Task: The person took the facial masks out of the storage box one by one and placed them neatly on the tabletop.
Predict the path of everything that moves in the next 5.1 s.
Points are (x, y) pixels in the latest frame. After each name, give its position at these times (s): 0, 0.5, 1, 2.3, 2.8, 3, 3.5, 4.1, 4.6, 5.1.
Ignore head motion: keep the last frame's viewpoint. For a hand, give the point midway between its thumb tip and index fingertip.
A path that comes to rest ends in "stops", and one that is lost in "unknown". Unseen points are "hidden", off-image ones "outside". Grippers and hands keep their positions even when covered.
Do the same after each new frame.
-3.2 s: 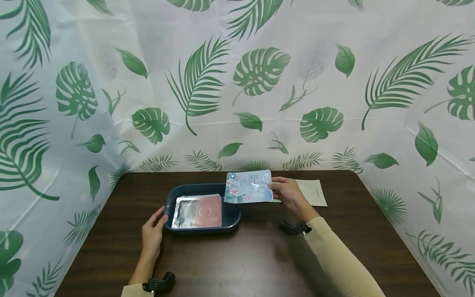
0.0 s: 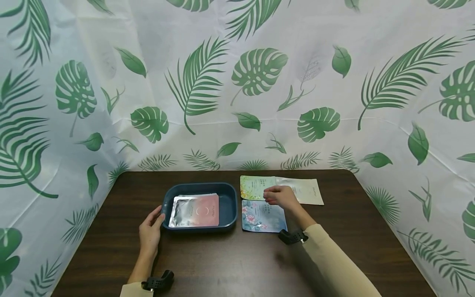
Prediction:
right hand: (272, 192) (252, 185) (234, 185) (219, 209) (221, 208) (221, 208) (221, 209) (220, 208) (219, 207) (222, 198)

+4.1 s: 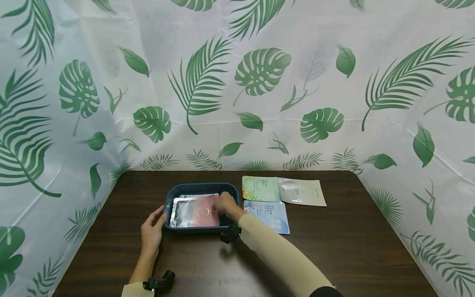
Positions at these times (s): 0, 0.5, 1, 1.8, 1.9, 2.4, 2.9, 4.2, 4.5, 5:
pink and silver facial mask packet: (195, 211) (195, 211) (197, 207) (241, 186) (249, 185) (280, 188) (298, 199) hidden (312, 221) (312, 221)
right hand: (222, 208) (221, 208) (224, 198) (268, 180) (277, 179) (309, 185) (325, 198) unknown

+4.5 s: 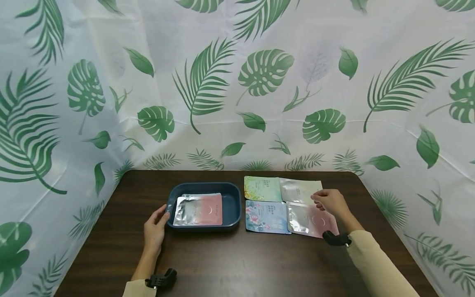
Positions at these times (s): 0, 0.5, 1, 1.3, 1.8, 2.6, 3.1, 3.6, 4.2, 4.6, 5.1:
right hand: (320, 197) (295, 182) (270, 178) (256, 179) (239, 185) (226, 203) (226, 207) (224, 206) (222, 210) (222, 206) (224, 200)

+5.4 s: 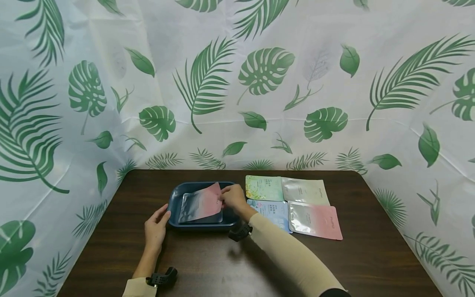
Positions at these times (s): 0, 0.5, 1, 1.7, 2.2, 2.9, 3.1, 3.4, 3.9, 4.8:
pink and silver facial mask packet: (202, 204) (209, 196) (222, 195) (252, 206) (269, 217) (268, 238) (269, 240) (270, 243) (264, 251) (264, 251)
right hand: (227, 196) (237, 189) (252, 190) (285, 203) (301, 214) (301, 236) (301, 238) (303, 242) (310, 242) (277, 187)

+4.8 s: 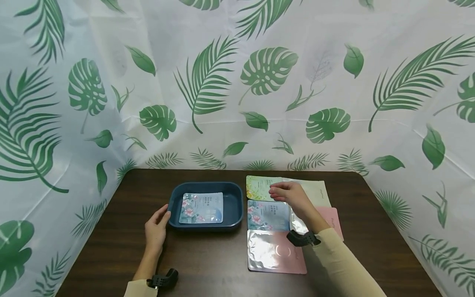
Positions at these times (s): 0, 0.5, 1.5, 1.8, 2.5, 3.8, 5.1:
blue floral facial mask packet: (201, 208) (201, 208) (201, 208) (201, 208) (196, 209) (203, 202) (248, 197)
right hand: (279, 188) (246, 187) (225, 206) (225, 205) (222, 205) (228, 195) (277, 193)

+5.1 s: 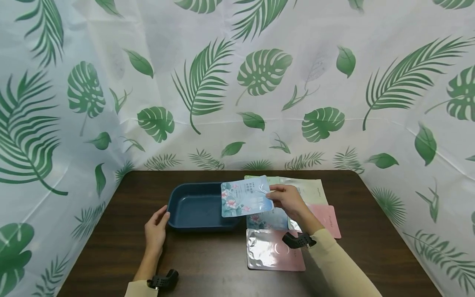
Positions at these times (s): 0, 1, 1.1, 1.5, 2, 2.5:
blue floral facial mask packet: (246, 196) (303, 218) (308, 220) (323, 239) (325, 251) (325, 254)
right hand: (275, 192) (328, 216) (333, 220) (347, 238) (350, 251) (353, 254)

